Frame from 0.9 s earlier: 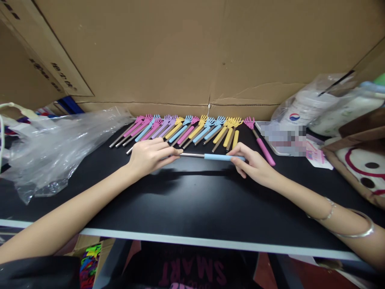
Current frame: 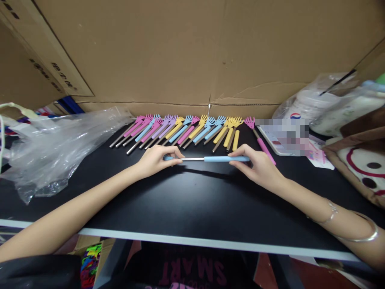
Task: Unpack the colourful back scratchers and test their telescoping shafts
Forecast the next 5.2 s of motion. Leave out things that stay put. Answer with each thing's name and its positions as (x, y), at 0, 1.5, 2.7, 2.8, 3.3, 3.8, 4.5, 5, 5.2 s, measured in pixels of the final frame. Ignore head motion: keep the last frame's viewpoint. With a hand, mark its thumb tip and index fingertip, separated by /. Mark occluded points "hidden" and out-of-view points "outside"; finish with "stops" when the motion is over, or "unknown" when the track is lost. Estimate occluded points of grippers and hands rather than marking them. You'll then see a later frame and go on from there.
blue telescoping back scratcher: (205, 159) (203, 159) (203, 159) (203, 159) (204, 160) (204, 161) (208, 150) (207, 152) (208, 154)
left hand: (182, 161)/(180, 160) (183, 159)/(180, 158) (184, 159)/(180, 158) (184, 159)/(180, 158) (186, 160)/(183, 159) (187, 163)/(184, 161) (179, 150)/(178, 148) (178, 153)/(175, 148) (179, 154)/(174, 150)
right hand: (230, 161)/(232, 158) (227, 160)/(231, 160) (228, 156)/(231, 160) (228, 155)/(231, 161) (227, 157)/(229, 161) (228, 160)/(228, 161) (236, 146)/(238, 150) (234, 149)/(237, 153) (233, 149)/(238, 154)

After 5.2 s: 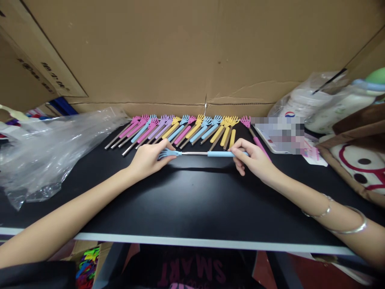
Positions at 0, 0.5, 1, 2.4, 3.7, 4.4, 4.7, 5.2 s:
left hand: (176, 155)/(170, 150) (175, 156)/(170, 154) (176, 158)/(171, 155) (177, 158)/(171, 157) (178, 160)/(180, 154) stops
right hand: (230, 148)/(235, 153) (229, 151)/(233, 156) (229, 155)/(231, 157) (228, 154)/(232, 158) (232, 159)/(228, 156) (230, 162)/(226, 160) stops

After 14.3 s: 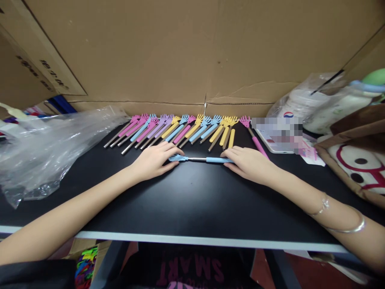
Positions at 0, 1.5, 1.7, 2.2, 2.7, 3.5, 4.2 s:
blue telescoping back scratcher: (206, 160) (211, 166) (210, 162) (211, 147) (216, 143) (210, 150) (212, 152)
left hand: (179, 161)/(182, 156) (206, 168)/(199, 166) (198, 162)/(192, 160) (161, 149)/(156, 148) (154, 147)/(153, 145) (174, 151)/(167, 151) (193, 153)/(185, 155)
right hand: (225, 163)/(225, 160) (214, 167)/(215, 165) (219, 162)/(223, 162) (265, 149)/(266, 151) (279, 145)/(278, 144) (251, 153)/(248, 151) (229, 154)/(229, 153)

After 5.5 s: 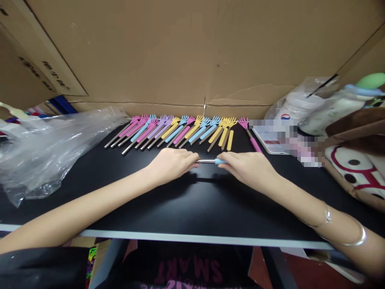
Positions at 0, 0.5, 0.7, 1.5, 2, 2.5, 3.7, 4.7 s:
blue telescoping back scratcher: (209, 161) (209, 144) (207, 148) (208, 142) (209, 164) (210, 142) (207, 149) (210, 144)
left hand: (196, 162)/(188, 161) (172, 146)/(166, 143) (180, 151)/(172, 150) (169, 143)/(163, 140) (196, 165)/(189, 163) (169, 144)/(163, 142) (173, 151)/(170, 149) (168, 146)/(164, 143)
right hand: (220, 163)/(222, 160) (247, 146)/(248, 149) (235, 152)/(235, 152) (249, 147)/(251, 149) (220, 166)/(222, 163) (250, 146)/(251, 148) (242, 151)/(242, 153) (253, 147)/(252, 149)

